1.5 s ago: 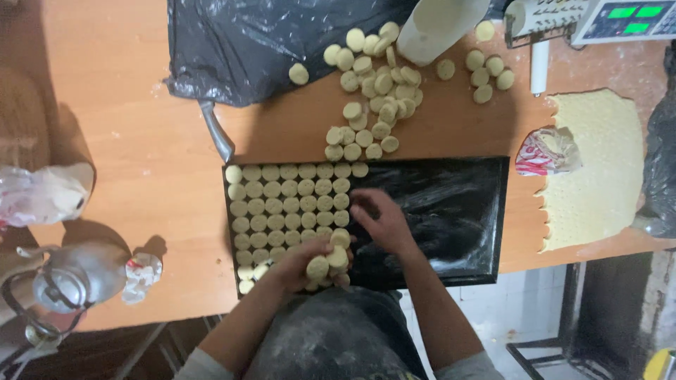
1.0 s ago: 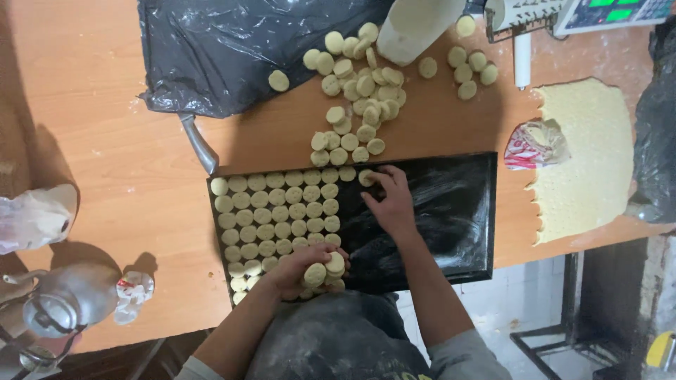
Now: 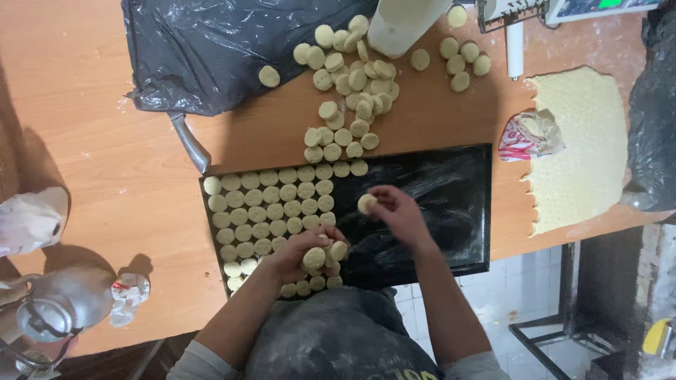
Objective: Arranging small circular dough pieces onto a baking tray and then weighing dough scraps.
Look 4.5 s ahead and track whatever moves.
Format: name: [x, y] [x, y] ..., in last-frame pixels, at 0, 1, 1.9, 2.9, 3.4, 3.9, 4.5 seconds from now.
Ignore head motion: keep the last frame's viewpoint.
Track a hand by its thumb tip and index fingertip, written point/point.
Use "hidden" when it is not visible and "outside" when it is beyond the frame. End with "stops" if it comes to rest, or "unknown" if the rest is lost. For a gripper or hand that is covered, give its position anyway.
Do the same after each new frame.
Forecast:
handful of dough rounds: [322, 256] [321, 251] [309, 263] [325, 242] [325, 247] [328, 251] [325, 237]
small dough round: [367, 204] [379, 166] stops
small dough round: hidden [341, 240] [355, 182] [349, 182] stops
small dough round: hidden hidden hidden [324, 238] [364, 191] [367, 183] [367, 180]
left hand: [328, 238]/[341, 241] [320, 238]/[342, 228] [306, 240]/[326, 244] [324, 220]/[333, 224] [325, 228]/[335, 225] [327, 234]/[345, 230] [316, 214]/[340, 214]
right hand: [369, 205]/[369, 194] [346, 227]/[346, 213] [356, 198]/[364, 186] [328, 248]/[330, 222] [368, 193]/[375, 187] [365, 185]/[380, 177] [328, 244]/[329, 222]

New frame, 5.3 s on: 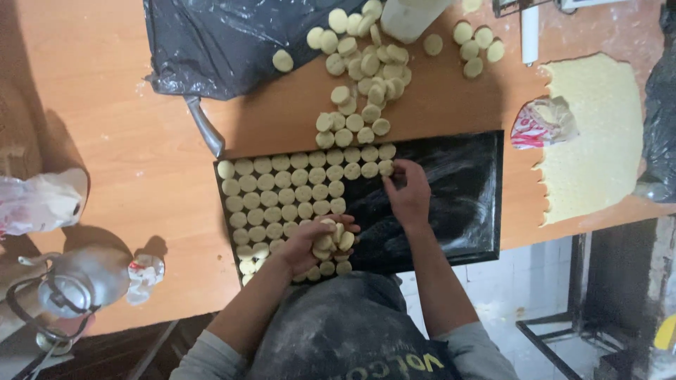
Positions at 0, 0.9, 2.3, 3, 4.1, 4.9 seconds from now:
handful of dough rounds: [332, 240] [320, 237] [328, 232] [325, 226] [326, 234] [331, 236]
small dough round: hidden [360, 188] [351, 177] stops
small dough round: hidden [331, 230] [368, 176] stops
small dough round: hidden hidden [338, 223] [381, 180] [384, 173] [384, 173]
small dough round: hidden hidden hidden [335, 225] [357, 196] [350, 191]
small dough round: hidden hidden hidden hidden [329, 226] [367, 195]
left hand: [332, 226]/[350, 220] [323, 233]/[336, 220] [324, 214]/[345, 209] [340, 232]/[337, 217] [335, 232]/[340, 229] [338, 236]/[340, 231]
right hand: [386, 179]/[397, 164] [362, 195]/[371, 183] [343, 237]/[348, 213] [383, 194]/[389, 183] [362, 216]/[368, 201] [372, 200]/[379, 192]

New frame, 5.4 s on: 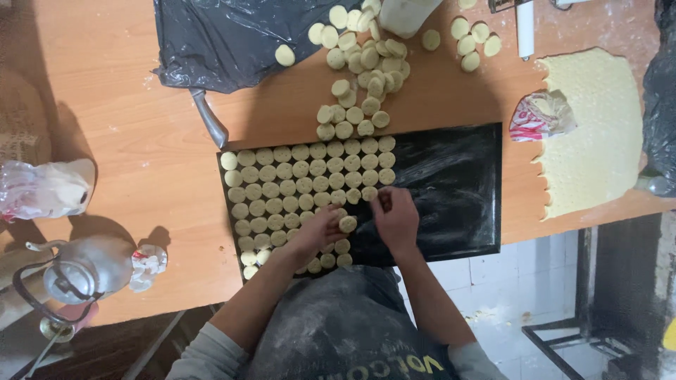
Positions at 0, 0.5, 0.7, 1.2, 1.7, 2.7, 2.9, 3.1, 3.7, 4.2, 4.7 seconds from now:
large handful of dough rounds: hidden hidden hidden [356, 93] [362, 75] [295, 91] [299, 157] [314, 222] [306, 218] [295, 261] [325, 289]
small dough round: [348, 224] [385, 195] stops
left hand: [334, 209]/[340, 205] [332, 201]/[340, 201] [327, 200]/[337, 202] [345, 178]/[345, 176] [354, 112]/[350, 66] [276, 73]/[302, 72] [287, 128]/[311, 137] [312, 196]/[334, 204] [301, 195]/[324, 199] [294, 229]/[315, 237] [316, 258]/[343, 260]
right hand: [372, 198]/[381, 194] [387, 195]/[393, 193] [391, 191]/[397, 188] [389, 183]/[404, 182] [372, 86]/[390, 32] [303, 105]/[305, 70] [354, 103]/[398, 69] [337, 93]/[372, 58] [339, 97]/[339, 77] [285, 273]/[268, 251] [339, 300]/[342, 276]

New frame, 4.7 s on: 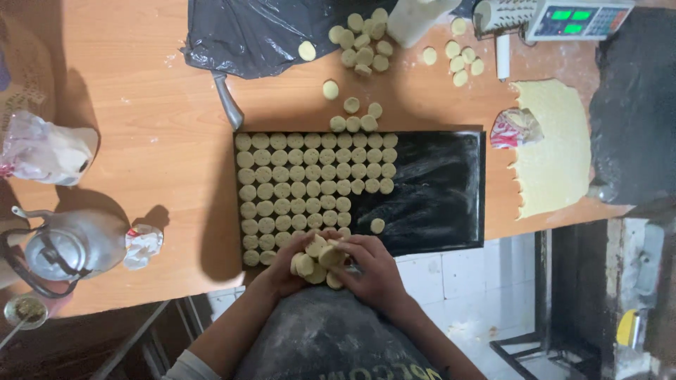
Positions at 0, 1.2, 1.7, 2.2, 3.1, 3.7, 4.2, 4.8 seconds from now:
large handful of dough rounds: [319, 261] [346, 275] [359, 269] [357, 269] [369, 258] [368, 261] [369, 264] [359, 245]
small dough round: [377, 226] [420, 208] [497, 232] stops
small dough round: hidden hidden hidden [426, 228] [444, 213] stops
small dough round: hidden hidden hidden hidden [417, 241] [417, 206] [415, 205] [459, 214]
left hand: [311, 230]/[336, 235] [329, 248]/[355, 244] [347, 239]/[371, 239] [345, 243]/[367, 242] [363, 234]/[375, 241] [355, 235]/[380, 235] [354, 238]/[379, 238] [342, 226]/[366, 223]
right hand: [334, 270]/[338, 244] [393, 210]/[402, 197] [393, 226]/[395, 208] [400, 223]/[399, 216] [384, 244]/[382, 225] [396, 216]/[409, 199] [397, 211]/[398, 200] [383, 261]/[381, 236]

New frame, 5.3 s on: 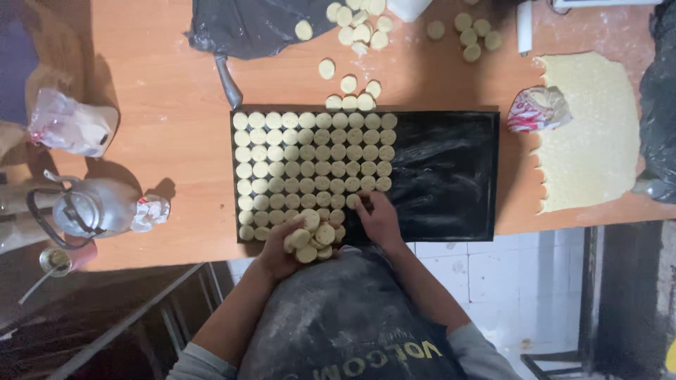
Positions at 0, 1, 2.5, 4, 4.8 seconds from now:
large handful of dough rounds: [313, 236] [320, 252] [321, 242] [324, 243] [327, 245]
small dough round: [354, 201] [367, 207] stops
small dough round: hidden [380, 193] [383, 207] stops
small dough round: hidden hidden hidden [357, 238] [378, 218]
left hand: [303, 215]/[328, 217] [323, 229]/[345, 236] [318, 226]/[339, 221] [324, 228]/[339, 224] [331, 232]/[346, 225]
right hand: [354, 203]/[358, 197] [375, 197]/[386, 190] [383, 207]/[390, 192] [349, 239]/[355, 224] [357, 227]/[359, 218]

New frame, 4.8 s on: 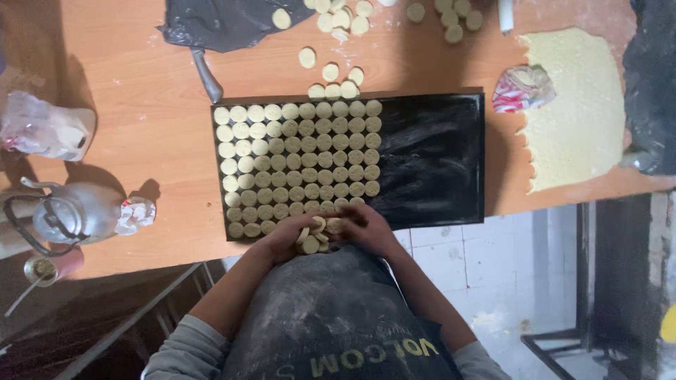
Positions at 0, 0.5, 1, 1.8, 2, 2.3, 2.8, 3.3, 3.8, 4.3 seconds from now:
large handful of dough rounds: [316, 235] [308, 231] [316, 237] [315, 235] [316, 237] [314, 232] [314, 232] [315, 229] [310, 222] [304, 225]
small dough round: [334, 225] [351, 220] [347, 218] [339, 214] stops
small dough round: hidden hidden [337, 220] [360, 218] [354, 213] stops
small dough round: hidden hidden hidden [328, 225] [333, 227] [357, 207] [367, 194] [364, 189] stops
small dough round: hidden hidden hidden hidden hidden hidden [329, 223] [345, 213] [351, 198] [366, 202]
left hand: [319, 222]/[336, 215] [314, 221]/[322, 214] [326, 230]/[334, 229] [318, 230]/[336, 214] [322, 231]/[336, 213] [321, 216]/[334, 228] [317, 224]/[341, 217] [319, 213]/[343, 214] [312, 200]/[327, 208] [310, 207]/[321, 211]
right hand: [346, 217]/[349, 208] [347, 223]/[356, 218] [336, 227]/[340, 218] [361, 220]/[373, 218] [352, 221]/[355, 202] [357, 215]/[362, 205] [369, 193]/[378, 187] [366, 208]/[369, 204] [350, 201]/[357, 188] [368, 220]/[371, 203]

